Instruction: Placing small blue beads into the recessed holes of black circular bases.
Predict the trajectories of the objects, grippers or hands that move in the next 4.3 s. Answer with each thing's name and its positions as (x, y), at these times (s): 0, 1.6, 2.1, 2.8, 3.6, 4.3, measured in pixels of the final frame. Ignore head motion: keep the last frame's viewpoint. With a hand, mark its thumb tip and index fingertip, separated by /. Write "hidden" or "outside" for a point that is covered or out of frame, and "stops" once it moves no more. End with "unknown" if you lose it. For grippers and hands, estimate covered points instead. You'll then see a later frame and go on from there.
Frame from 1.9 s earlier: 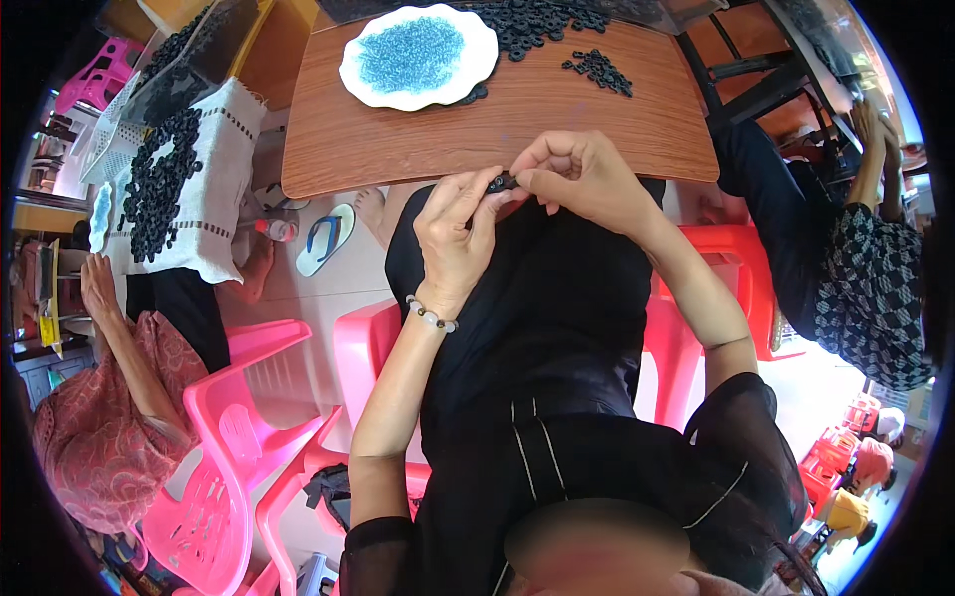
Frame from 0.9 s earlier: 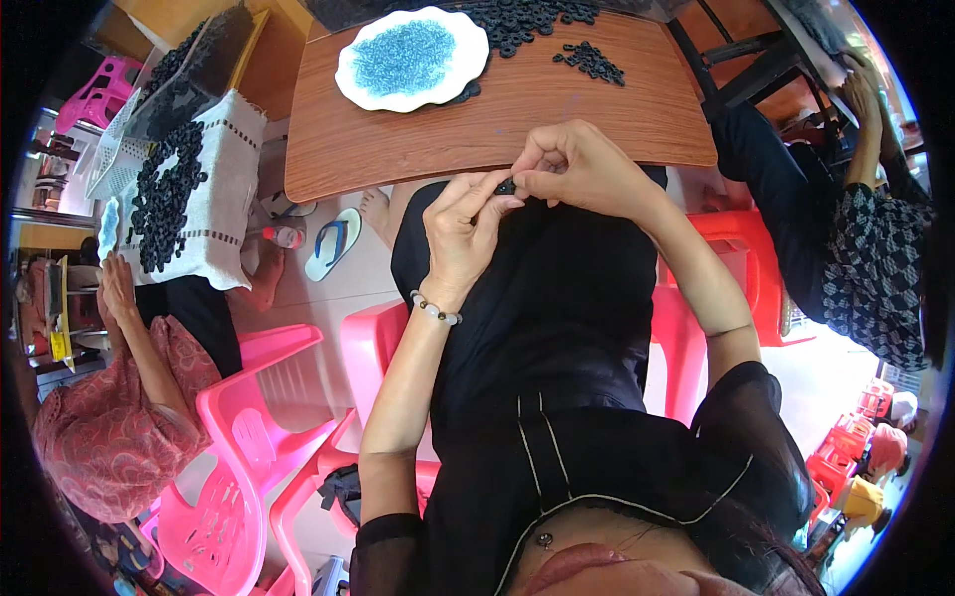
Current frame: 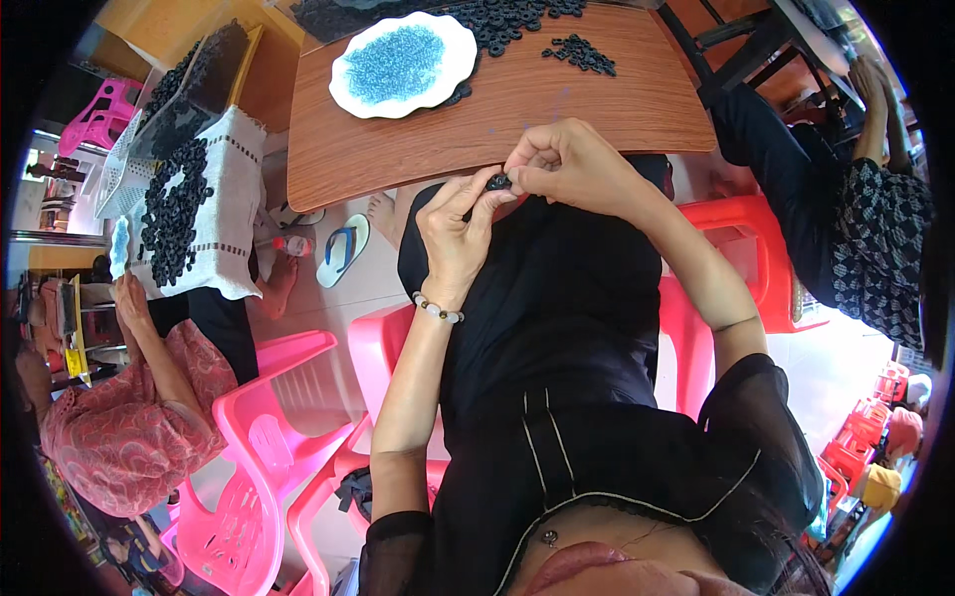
black circular base: (497, 182) (512, 190) (509, 191) (510, 193) (525, 204) (469, 175)
left hand: (502, 191)/(497, 167) (511, 201)/(509, 181) (513, 200)/(511, 185) (513, 200)/(513, 186) (520, 212)/(521, 192) (466, 185)/(458, 180)
right hand: (516, 177)/(518, 178) (525, 187)/(532, 189) (529, 185)/(532, 187) (527, 186)/(531, 186) (539, 202)/(546, 199) (465, 167)/(443, 164)

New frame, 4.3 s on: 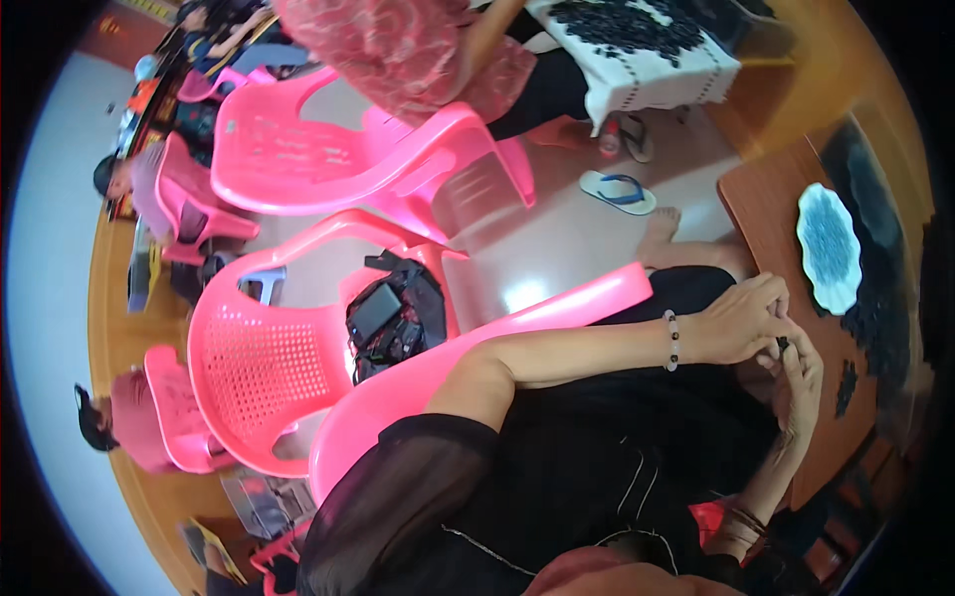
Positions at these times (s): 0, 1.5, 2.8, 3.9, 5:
black circular base: (782, 344) (780, 374) (775, 375) (778, 363) hidden
left hand: (776, 344)/(779, 337) (768, 378)/(791, 369) (762, 381)/(784, 365) (766, 374)/(785, 354) (767, 369)/(761, 362)
right hand: (792, 343)/(778, 314) (799, 385)/(769, 353) (799, 374)/(765, 361) (826, 365)/(776, 370) (915, 370)/(913, 375)

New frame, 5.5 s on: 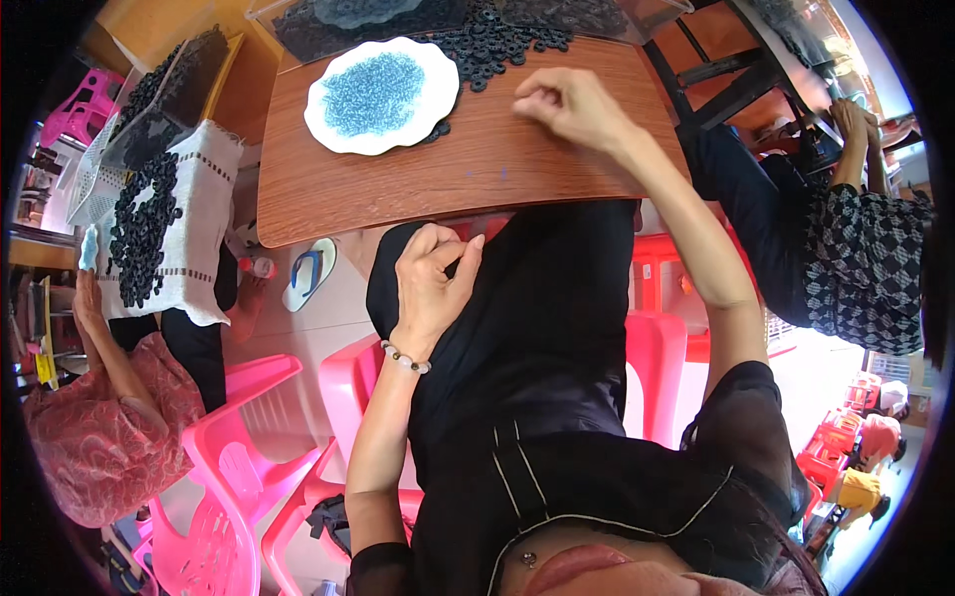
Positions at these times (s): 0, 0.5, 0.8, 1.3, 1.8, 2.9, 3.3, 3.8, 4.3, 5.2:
black circular base: (442, 128) (440, 129) (467, 129) (451, 212) (435, 214) (425, 203) (416, 202) (419, 206) (429, 211) (446, 225)
pinch of small blue beads: hidden hidden hidden hidden hidden hidden (421, 87) (424, 189) (433, 199) hidden
left hand: (478, 243)/(470, 249) (478, 243)/(469, 250) (469, 234)/(463, 240) (447, 223)/(443, 194) (439, 221)/(438, 194) (434, 214)/(430, 195) (425, 213)/(420, 191) (432, 216)/(417, 192) (439, 221)/(423, 199) (455, 236)/(445, 209)
right hand: (520, 101)/(526, 91) (446, 134)/(463, 114) (474, 137)/(483, 120) (463, 225)/(465, 202) (459, 216)/(450, 197) (414, 102)/(424, 97) (421, 91)/(425, 92) (432, 179)/(435, 186) (436, 193)/(443, 198) (458, 210)/(459, 205)

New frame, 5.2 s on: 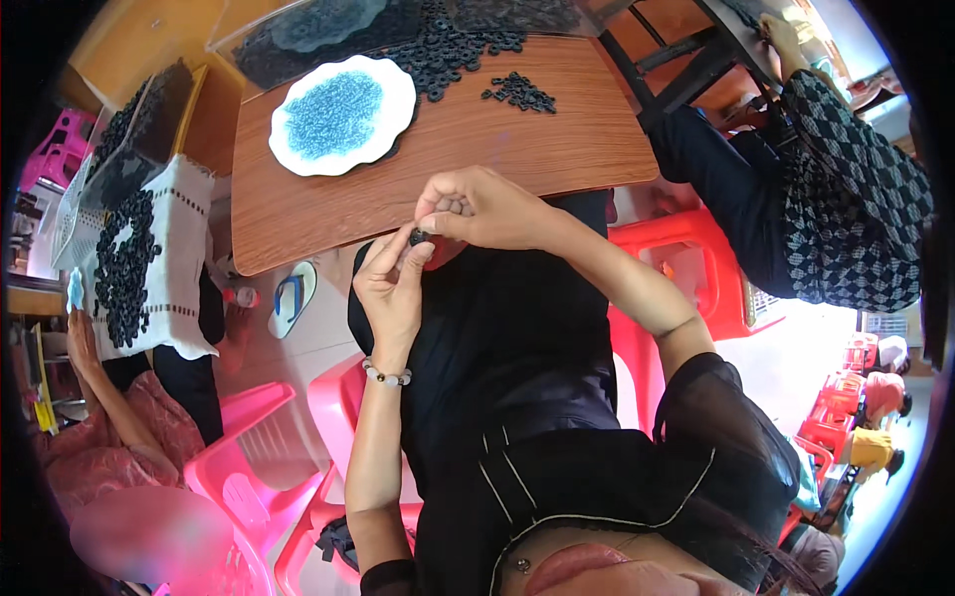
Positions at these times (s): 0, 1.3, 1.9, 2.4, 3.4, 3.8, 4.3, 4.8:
black circular base: (418, 237) (432, 237) (437, 235) (427, 235) (434, 239) (434, 244) (440, 250) (428, 236)
small black insert piece: hidden (499, 178) (447, 228) (437, 227) hidden hidden hidden hidden
left hand: (428, 246)/(415, 221) (443, 248)/(436, 224) (445, 246)/(438, 221) (436, 243)/(429, 217) (439, 245)/(433, 223) (438, 247)/(430, 227) (443, 253)/(439, 234) (436, 243)/(426, 219)
right hand: (428, 220)/(429, 216) (506, 170)/(498, 166) (454, 221)/(452, 220) (448, 227)/(450, 220) (453, 232)/(457, 224) (448, 236)/(452, 232) (452, 243)/(456, 242) (451, 229)/(449, 225)

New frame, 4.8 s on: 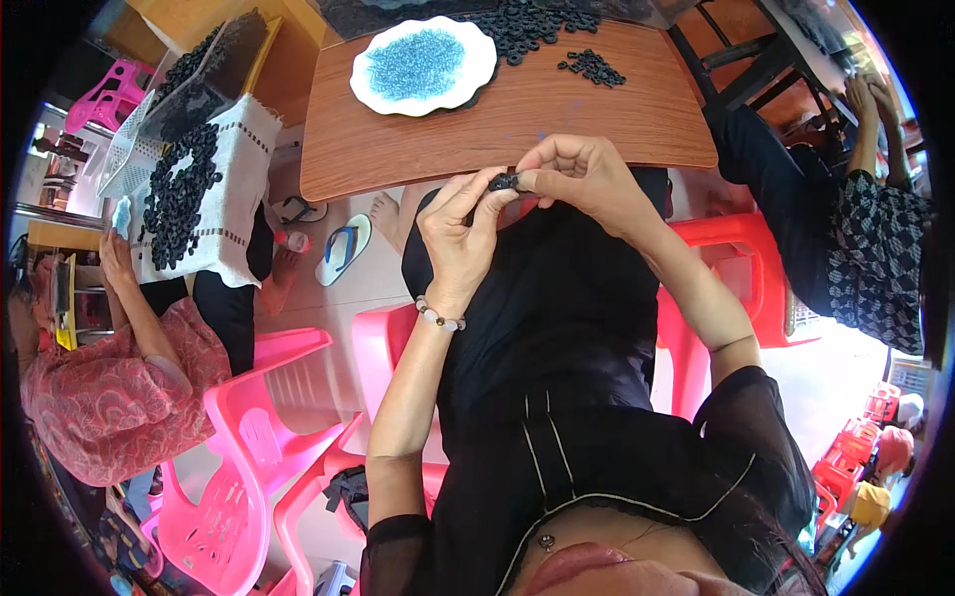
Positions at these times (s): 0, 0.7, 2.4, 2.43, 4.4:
black circular base: (500, 182) (504, 186) (519, 201) (518, 202) (555, 217)
left hand: (506, 191)/(499, 167) (507, 193)/(504, 171) (518, 206)/(519, 187) (519, 206)/(520, 187) (548, 229)/(554, 202)
right hand: (524, 175)/(521, 174) (529, 180)/(525, 177) (533, 201)/(534, 191) (533, 202)/(534, 191) (576, 213)/(528, 212)

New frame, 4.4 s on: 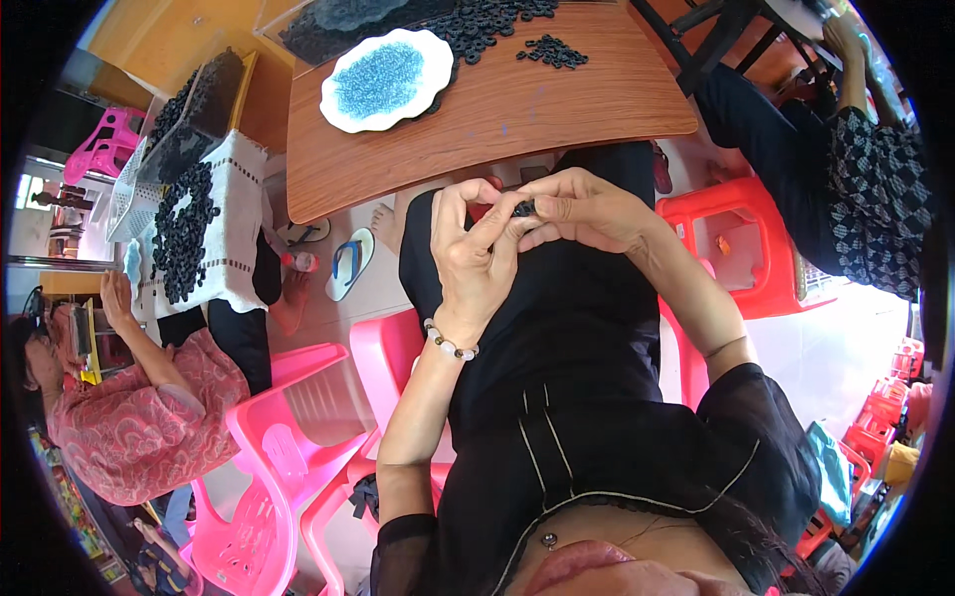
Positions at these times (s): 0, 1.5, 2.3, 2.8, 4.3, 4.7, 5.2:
left hand: (522, 221)/(521, 194) (533, 227)/(510, 202) (529, 225)/(516, 197) (534, 225)/(513, 197) (501, 203)/(497, 200) (505, 211)/(501, 209) (507, 212)/(503, 210)
right hand: (541, 202)/(498, 207) (528, 178)/(523, 215) (533, 176)/(516, 211) (549, 142)/(522, 204) outside (567, 32)/(566, 33) (570, 50)/(565, 43)

